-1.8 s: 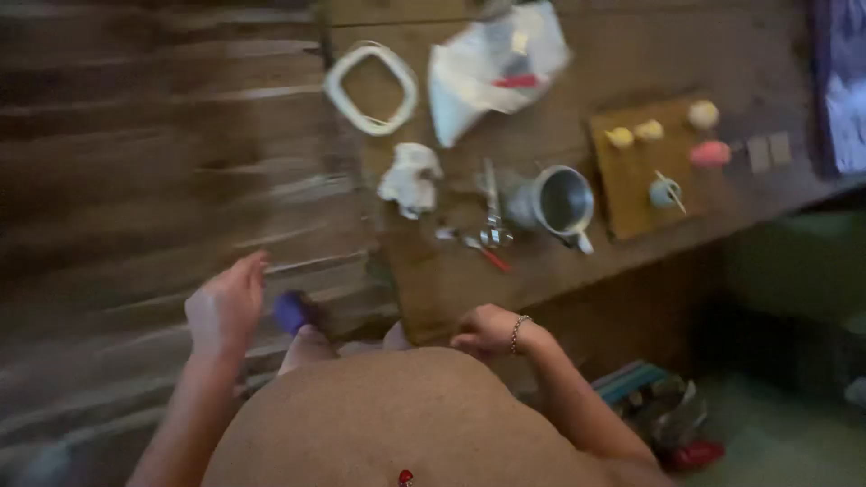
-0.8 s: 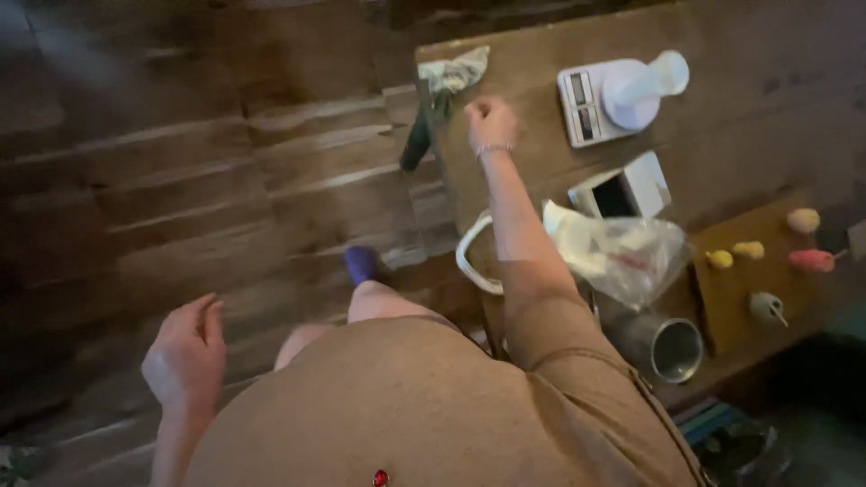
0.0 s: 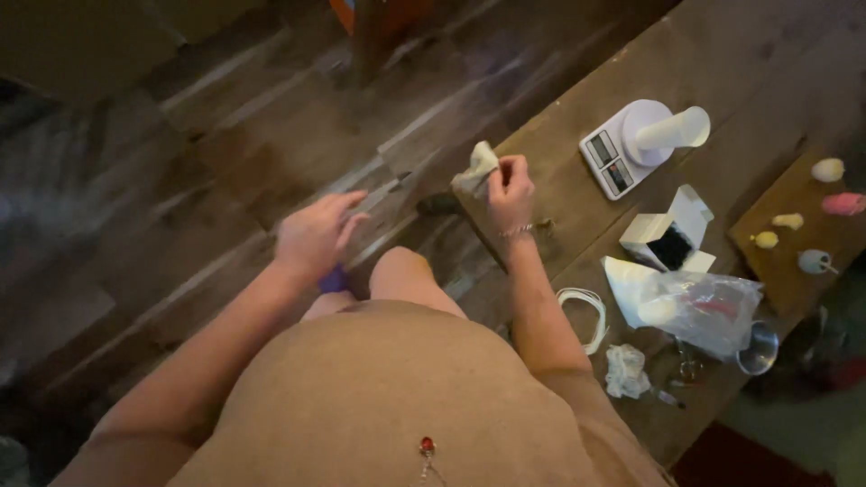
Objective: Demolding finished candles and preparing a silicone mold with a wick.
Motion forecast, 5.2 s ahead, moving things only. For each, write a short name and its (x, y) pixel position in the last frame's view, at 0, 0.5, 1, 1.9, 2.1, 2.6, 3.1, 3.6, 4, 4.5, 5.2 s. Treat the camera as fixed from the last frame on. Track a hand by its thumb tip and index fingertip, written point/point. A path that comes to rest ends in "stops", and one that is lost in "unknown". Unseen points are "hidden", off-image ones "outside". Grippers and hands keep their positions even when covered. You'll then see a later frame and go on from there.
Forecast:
off-white wiping cloth: (478, 169) (451, 85) outside (429, 49) (448, 79) outside outside outside outside outside outside
left hand: (364, 219)/(360, 196) (428, 87)/(439, 78) outside outside outside outside outside outside outside outside outside
right hand: (496, 168)/(499, 165) (458, 109)/(464, 92) (484, 32)/(488, 24) (451, 59)/(449, 60) (462, 83)/(466, 86) (499, 6)/(501, 15) outside outside outside outside outside

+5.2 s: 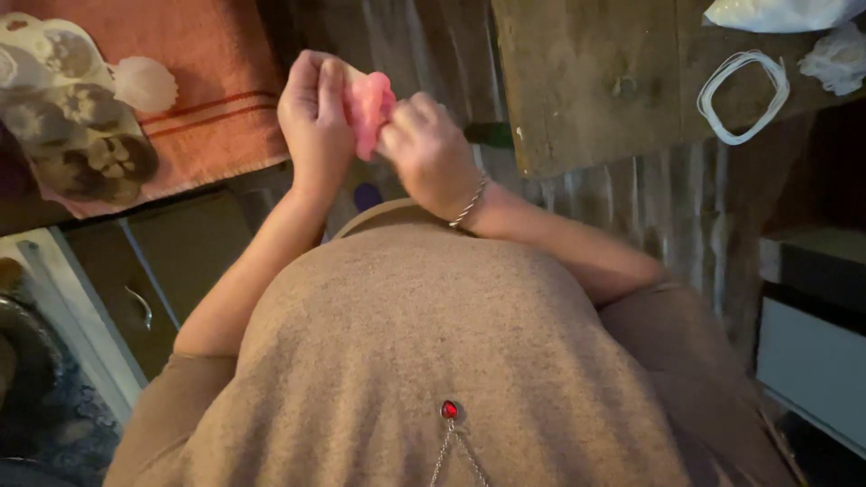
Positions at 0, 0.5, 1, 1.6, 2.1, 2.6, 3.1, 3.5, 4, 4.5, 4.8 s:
off-white wiping cloth: (388, 133) (366, 141) (369, 151) (392, 114) (379, 151) (372, 144) (383, 147) (396, 116) (375, 162) (371, 155) (373, 137)
pink triangular silicone mold: (369, 111) (346, 113) (365, 113) (353, 128) (370, 114) (360, 119) (358, 120) (338, 130) (354, 127) (355, 123) (346, 116)
left hand: (328, 60)/(340, 82) (307, 66)/(325, 83) (327, 77)/(343, 95) (292, 88)/(342, 105) (310, 72)/(346, 96) (315, 84)/(340, 98) (318, 86)/(342, 104) (253, 90)/(318, 101) (303, 82)/(330, 102) (311, 69)/(337, 94) (280, 58)/(332, 91)
right hand: (381, 149)/(380, 134) (347, 169)/(351, 122) (362, 166)/(371, 154) (375, 145)/(382, 134) (369, 163)/(381, 148) (357, 169)/(354, 134) (367, 174)/(362, 141) (417, 147)/(396, 114) (361, 192)/(347, 129) (357, 175)/(353, 136) (362, 160)/(341, 125)

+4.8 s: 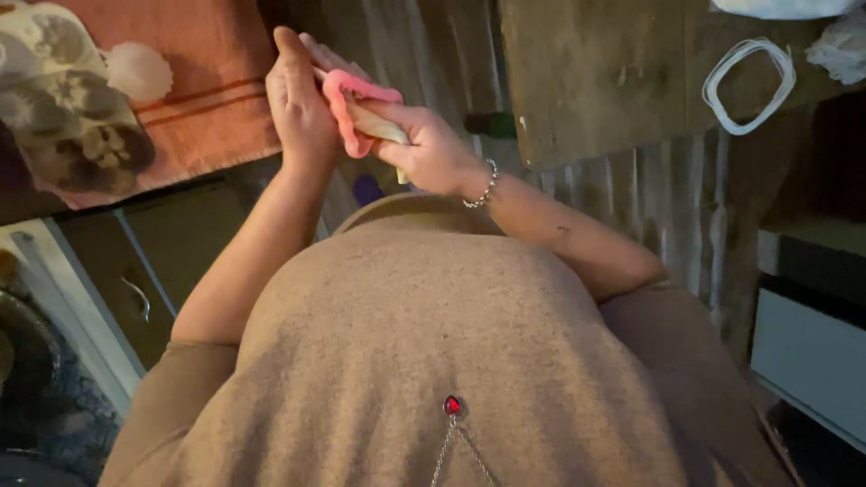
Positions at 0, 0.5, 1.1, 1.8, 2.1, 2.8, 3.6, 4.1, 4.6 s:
off-white wiping cloth: (379, 129) (388, 141) (405, 123) (403, 135) (406, 140) (406, 115) (397, 137) (410, 133) (415, 154)
pink triangular silicone mold: (352, 107) (362, 104) (370, 98) (374, 94) (378, 91) (363, 95) (377, 116) (369, 95) (391, 111)
left hand: (286, 47)/(337, 82) (276, 55)/(330, 81) (292, 52)/(350, 80) (302, 49)/(344, 73) (355, 69)/(351, 73) (310, 66)/(346, 71) (343, 68)/(359, 93) (344, 95)/(331, 45) (359, 64)/(372, 95)
right hand: (368, 152)/(347, 116) (362, 152)/(360, 113) (373, 154)/(383, 114) (387, 144)/(393, 123) (380, 153)/(390, 123) (389, 153)/(406, 115) (381, 155)/(385, 146) (376, 144)/(366, 117) (387, 162)/(369, 128)

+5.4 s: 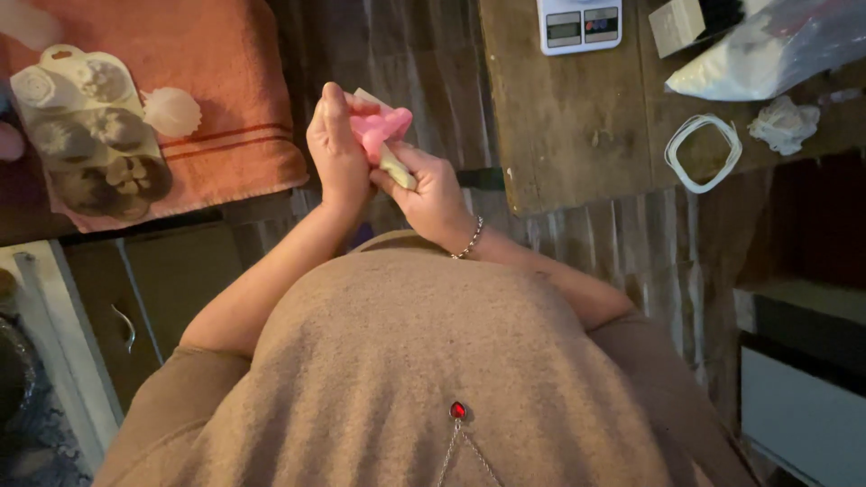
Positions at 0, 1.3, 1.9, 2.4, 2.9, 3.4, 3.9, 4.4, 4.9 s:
off-white wiping cloth: (395, 166) (375, 179) (387, 188) (397, 174) (392, 188) (391, 169) (397, 181) (402, 181) (394, 181)
pink triangular silicone mold: (379, 131) (372, 142) (375, 145) (364, 145) (383, 152) (373, 140) (373, 140) (370, 143) (379, 153)
left hand: (329, 91)/(362, 113) (312, 109)/(369, 128) (348, 121)/(361, 125) (287, 119)/(354, 126) (329, 121)/(369, 142) (315, 110)/(365, 128) (300, 122)/(357, 124) (297, 125)/(355, 126) (326, 121)/(374, 136)
right hand: (369, 177)/(367, 146) (368, 196)/(366, 165) (380, 194)/(389, 174) (388, 189)/(394, 154) (375, 219)/(370, 155) (371, 187)/(370, 146) (381, 185)/(390, 170) (380, 195)/(406, 178) (385, 187)/(382, 162)

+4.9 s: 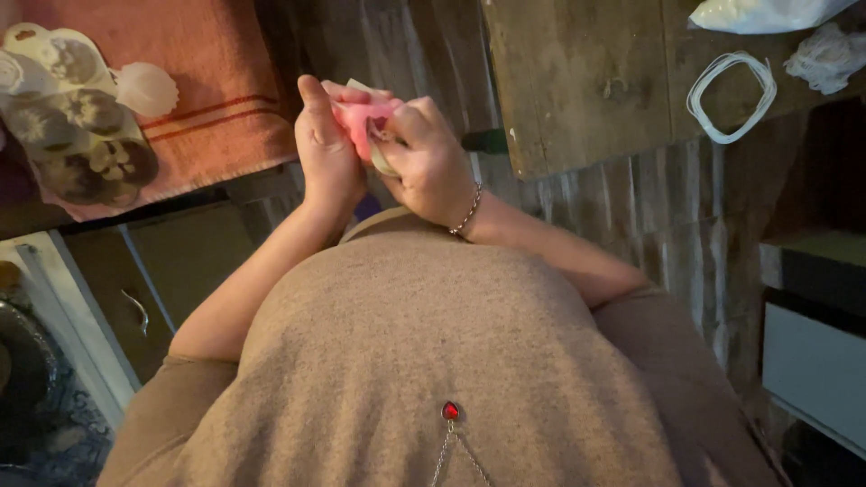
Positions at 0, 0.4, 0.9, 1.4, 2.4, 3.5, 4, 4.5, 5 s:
off-white wiping cloth: (382, 152) (428, 113) (380, 153) (456, 116) (448, 109) (401, 156) (371, 148) (388, 124) (376, 136)
pink triangular silicone mold: (363, 122) (350, 116) (366, 123) (354, 123) (333, 130) (382, 131) (355, 110) (354, 91) (364, 103)
left hand: (299, 89)/(356, 102) (259, 70)/(334, 80) (288, 81)/(355, 97) (263, 80)/(343, 96) (219, 71)/(327, 97) (356, 88)/(373, 115) (298, 71)/(347, 89) (280, 105)/(330, 57) (323, 100)/(359, 95)
right hand: (373, 159)/(366, 131) (410, 140)/(415, 127) (381, 172)/(385, 159) (433, 146)/(443, 124) (455, 137)/(449, 120) (381, 170)/(377, 133) (357, 156)/(344, 116) (362, 135)/(373, 122) (361, 140)/(370, 131)

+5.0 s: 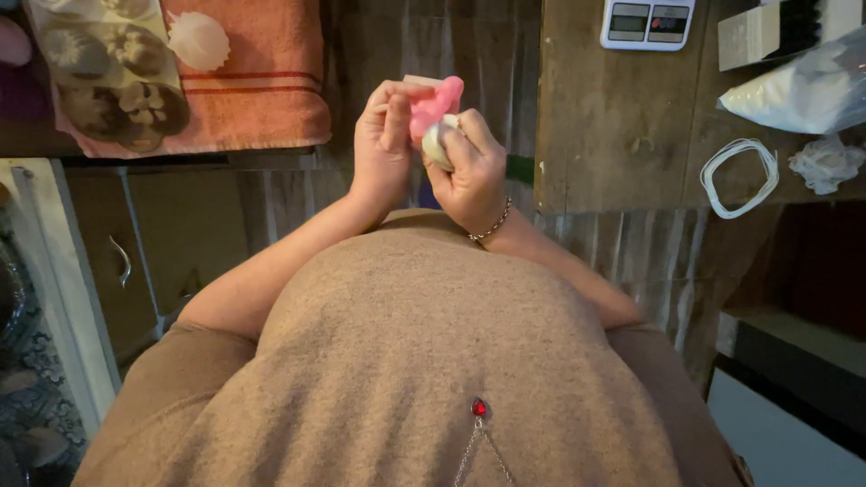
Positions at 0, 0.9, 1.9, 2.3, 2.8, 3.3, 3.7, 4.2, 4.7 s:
off-white wiping cloth: (438, 142) (443, 142) (427, 157) (430, 157) (472, 154) (427, 170) (497, 148) (430, 159) (423, 155)
pink triangular silicone mold: (434, 108) (422, 110) (416, 118) (416, 119) (399, 124) (420, 122) (394, 120) (415, 124) (416, 122)
left hand: (400, 97)/(429, 99) (375, 95)/(417, 102) (351, 105)/(410, 108) (357, 101)/(403, 109) (323, 85)/(385, 101) (354, 95)/(405, 109) (312, 83)/(372, 99) (346, 93)/(394, 110) (381, 87)/(404, 108)
right hand: (422, 142)/(435, 136) (406, 164)/(436, 135) (408, 165)/(413, 146) (421, 174)/(409, 146) (443, 171)/(463, 153) (413, 174)/(423, 160) (466, 178)/(490, 153) (392, 196)/(409, 130) (403, 184)/(413, 143)

